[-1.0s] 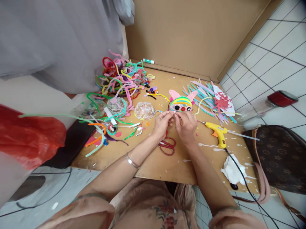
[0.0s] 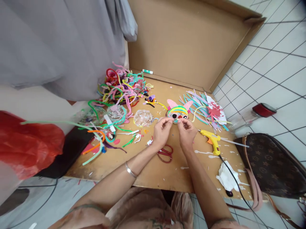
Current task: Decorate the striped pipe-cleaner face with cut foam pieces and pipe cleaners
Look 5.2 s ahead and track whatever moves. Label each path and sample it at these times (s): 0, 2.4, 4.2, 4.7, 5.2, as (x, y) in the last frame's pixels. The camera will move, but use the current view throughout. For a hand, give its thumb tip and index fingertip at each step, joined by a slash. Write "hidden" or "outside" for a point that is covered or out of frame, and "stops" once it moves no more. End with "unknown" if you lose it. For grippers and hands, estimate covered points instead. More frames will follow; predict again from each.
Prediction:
left hand: (170, 121)/(173, 121) (175, 114)/(174, 108) (177, 119)/(174, 107) (178, 118)/(174, 107) unknown
right hand: (179, 120)/(177, 122) (178, 118)/(176, 121) (180, 118)/(179, 120) (181, 118)/(179, 120) (199, 113)/(196, 115)

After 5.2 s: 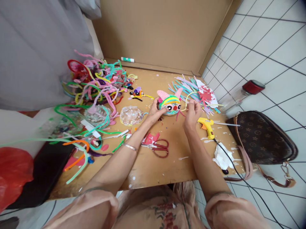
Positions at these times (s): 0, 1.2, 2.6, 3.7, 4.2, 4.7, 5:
pink pipe cleaner: (181, 114) (181, 114) (181, 114) (181, 114) (188, 115) (195, 110) (195, 110)
pale yellow pipe cleaner: (187, 97) (187, 97) (187, 97) (187, 97) (189, 100) (196, 97) (204, 102)
right hand: (191, 100)/(188, 103) (189, 102)/(181, 101) (201, 104)/(197, 99) (209, 140)/(209, 136) (188, 114)/(183, 111) (201, 108)/(199, 108) (206, 121)/(207, 120)

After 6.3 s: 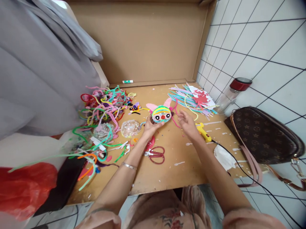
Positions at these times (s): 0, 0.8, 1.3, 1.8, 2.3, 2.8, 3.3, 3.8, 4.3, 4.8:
striped pipe-cleaner face with pink ears: (161, 115) (157, 111) (153, 108) (146, 103) (145, 102) (150, 106) (162, 114) stops
left hand: (165, 122)/(158, 115) (159, 118)/(155, 108) (152, 113)/(153, 108) (147, 106)/(143, 101) (148, 108)/(143, 101) (153, 111)/(143, 103) (167, 120)/(155, 112) (165, 119)/(157, 111) (166, 122)/(158, 113) unknown
right hand: (179, 119)/(177, 111) (171, 117)/(173, 106) (185, 111)/(183, 109) (173, 122)/(174, 116) (170, 106)/(167, 104) (161, 117)/(158, 117) (166, 116)/(165, 112) (165, 116)/(164, 109) (167, 119)/(165, 113) (179, 123)/(178, 116)

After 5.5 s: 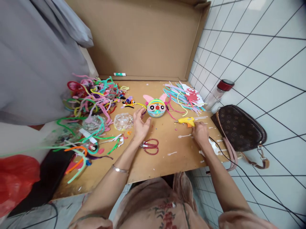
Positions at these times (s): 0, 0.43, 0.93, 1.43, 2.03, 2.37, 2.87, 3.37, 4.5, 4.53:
pink pipe cleaner: (171, 107) (171, 107) (175, 102) (202, 59) (194, 95) stops
left hand: (150, 119)/(145, 109) (149, 119)/(147, 110) (149, 119)/(148, 110) (148, 119)/(148, 111) (146, 119)/(145, 112) (146, 118)/(143, 111) (140, 110)/(140, 106) (143, 112)/(144, 110) (155, 113)/(145, 103) (156, 114)/(145, 103)
right hand: (194, 128)/(193, 125) (170, 116)/(176, 108) (185, 103)/(183, 101) (215, 70)/(212, 73) (179, 106)/(178, 104) (170, 110)/(169, 110) (179, 101)/(180, 99) (177, 114)/(174, 110) (168, 102)/(168, 103) (169, 101)/(168, 103)

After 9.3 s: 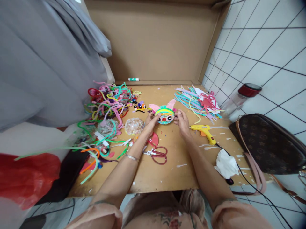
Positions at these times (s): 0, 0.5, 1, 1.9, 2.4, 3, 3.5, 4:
left hand: (161, 113)/(157, 112) (160, 113)/(158, 112) (163, 119)/(158, 112) (163, 118)/(159, 112) (164, 118)/(158, 114) (162, 115)/(158, 114) (161, 114)/(158, 114) (164, 116)/(157, 112)
right hand: (178, 111)/(177, 111) (173, 114)/(177, 110) (168, 118)/(179, 108) stops

